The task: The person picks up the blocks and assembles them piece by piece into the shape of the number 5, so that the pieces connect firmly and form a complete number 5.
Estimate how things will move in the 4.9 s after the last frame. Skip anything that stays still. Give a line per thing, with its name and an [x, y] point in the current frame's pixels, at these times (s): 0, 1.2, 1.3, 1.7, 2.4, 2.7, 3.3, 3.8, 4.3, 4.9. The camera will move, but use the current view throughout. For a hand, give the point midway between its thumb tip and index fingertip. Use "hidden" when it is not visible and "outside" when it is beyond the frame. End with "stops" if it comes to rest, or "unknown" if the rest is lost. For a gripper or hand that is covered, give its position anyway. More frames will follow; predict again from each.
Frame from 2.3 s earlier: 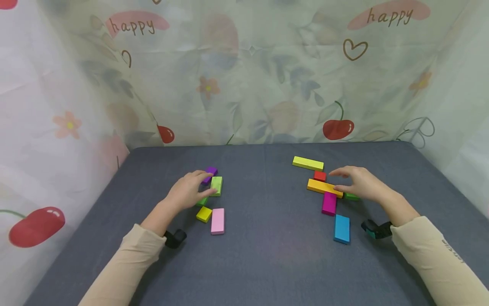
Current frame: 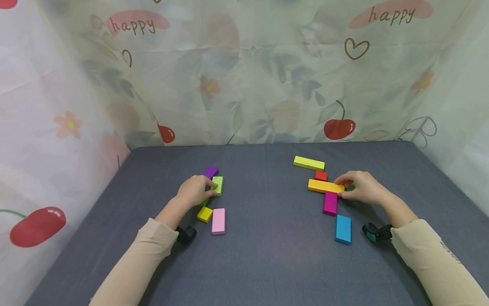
long orange block: [326, 187] [310, 177] [307, 177] [296, 177] [283, 179] [279, 178] [274, 176] [272, 173] stops
right hand: [333, 188] [319, 179] [317, 179] [306, 177] [293, 178] [288, 177] [282, 175] [279, 172] stops

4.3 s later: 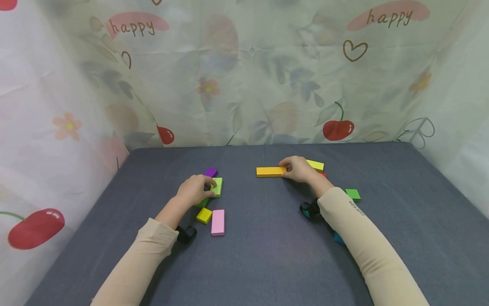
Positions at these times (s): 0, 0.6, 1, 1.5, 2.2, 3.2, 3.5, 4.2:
light green rectangular block: [217, 187] [217, 187] [218, 186] [219, 183] [234, 173] [248, 172] [249, 174] [251, 176]
left hand: [218, 189] [220, 188] [222, 187] [220, 184] [234, 175] [248, 174] stops

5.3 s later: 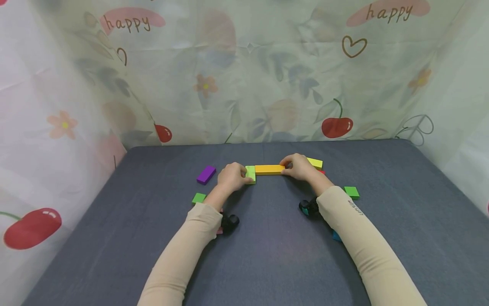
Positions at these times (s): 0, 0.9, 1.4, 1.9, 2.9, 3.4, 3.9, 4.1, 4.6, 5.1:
small red block: [322, 173] [322, 173] [322, 173] [322, 173] [318, 175] [316, 173] [306, 172] [303, 173] [294, 171] [291, 169]
right hand: [280, 168] [279, 168] [279, 168] [288, 164] [314, 174] [312, 173] [302, 173] [299, 173] [291, 171] [288, 169]

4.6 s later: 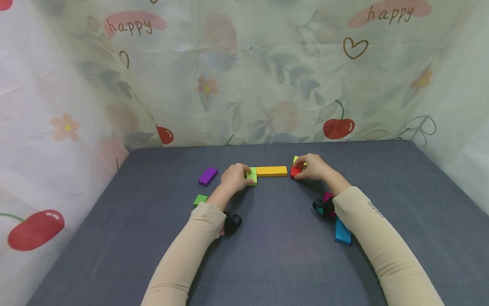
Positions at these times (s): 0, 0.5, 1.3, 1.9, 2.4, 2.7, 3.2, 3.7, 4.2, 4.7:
left hand: [253, 176] [253, 176] [253, 176] [253, 176] [253, 176] [253, 176] [250, 171] [228, 166] [213, 173] [210, 174]

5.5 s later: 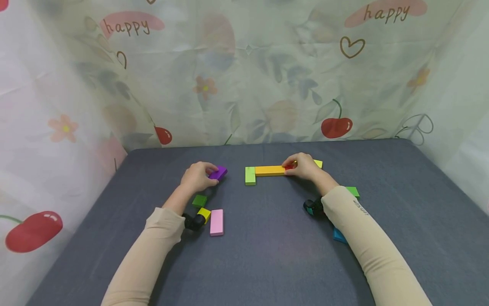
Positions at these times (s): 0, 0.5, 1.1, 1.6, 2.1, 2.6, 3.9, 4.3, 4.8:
purple rectangular block: [219, 174] [223, 176] [236, 182] [240, 186] [248, 191] stops
left hand: [219, 175] [225, 177] [237, 184] [242, 188] [248, 192] [249, 194] [251, 196] [251, 195] [251, 189]

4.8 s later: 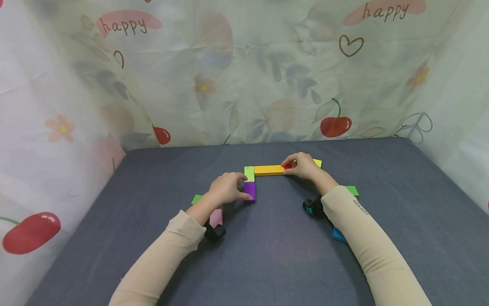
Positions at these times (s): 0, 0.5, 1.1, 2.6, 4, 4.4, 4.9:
long yellow block: [317, 162] [317, 162] [317, 162] [317, 162] [306, 162] stops
right hand: [281, 169] [282, 168] [281, 168] [281, 168] [313, 163] stops

